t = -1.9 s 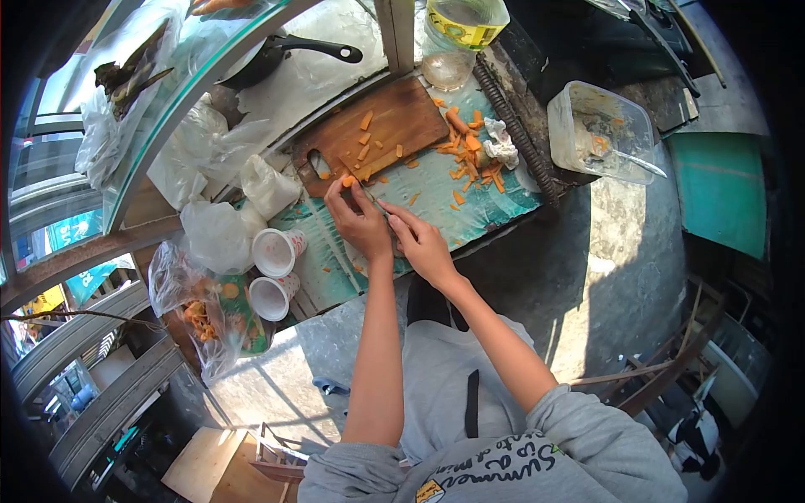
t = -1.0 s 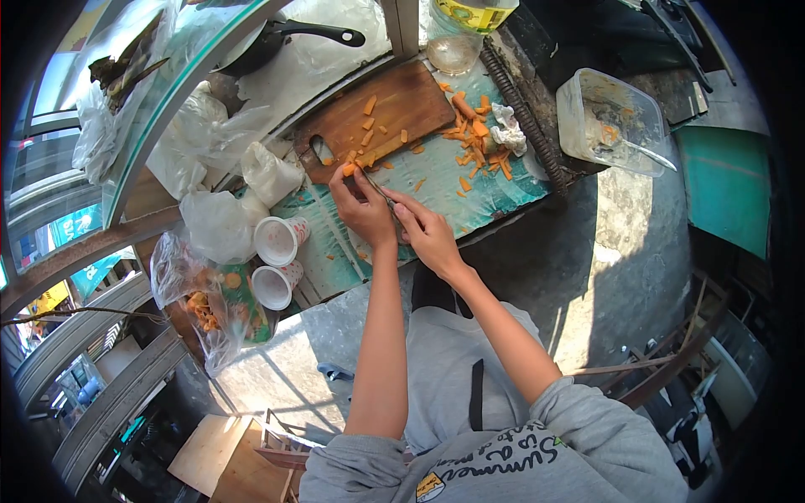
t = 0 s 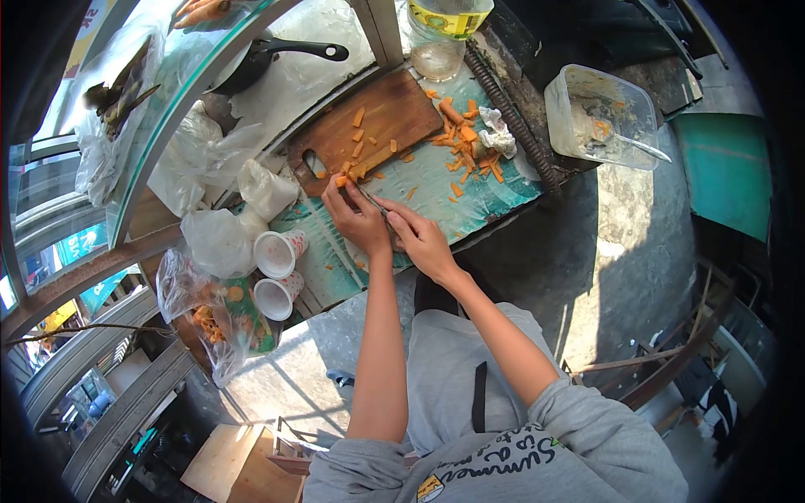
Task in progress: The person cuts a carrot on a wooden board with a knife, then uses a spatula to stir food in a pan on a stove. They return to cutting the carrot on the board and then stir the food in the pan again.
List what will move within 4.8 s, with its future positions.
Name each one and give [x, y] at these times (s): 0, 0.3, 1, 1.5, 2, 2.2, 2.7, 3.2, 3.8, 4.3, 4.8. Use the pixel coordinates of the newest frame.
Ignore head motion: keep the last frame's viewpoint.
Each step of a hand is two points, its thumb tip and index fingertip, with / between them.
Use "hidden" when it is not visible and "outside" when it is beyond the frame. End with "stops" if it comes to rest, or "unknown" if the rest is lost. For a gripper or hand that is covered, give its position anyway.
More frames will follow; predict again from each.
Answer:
wooden-handled knife: [375, 205] [379, 203] [378, 205] [377, 206] [371, 207] [371, 206] [363, 198] [365, 195] [372, 194] [389, 176] [389, 176]
right hand: [390, 216]/[379, 201] [389, 212]/[377, 199] [388, 214]/[379, 201] [386, 218]/[377, 203] [387, 222]/[377, 203] [388, 220]/[377, 203] [381, 223]/[373, 202] [380, 222]/[375, 199] [386, 218]/[379, 198] [471, 159]/[491, 98] [669, 3]/[672, 23]

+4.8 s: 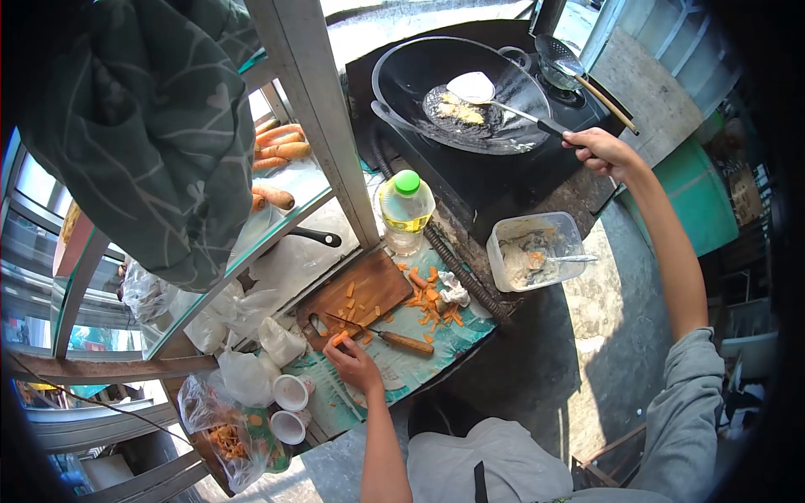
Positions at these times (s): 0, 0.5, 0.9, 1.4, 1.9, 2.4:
metal spatula with black handle: [522, 114] [547, 114] [506, 123] [520, 132] [561, 122] [528, 134]
golden vegetable fritter: [459, 111] [459, 111] [436, 108] [446, 128] [456, 110] [463, 112]
right hand: [564, 132]/[569, 148] [583, 134]/[588, 147] [566, 150]/[564, 163] [603, 197]/[605, 180] [614, 171]/[618, 167] [578, 148]/[569, 165]

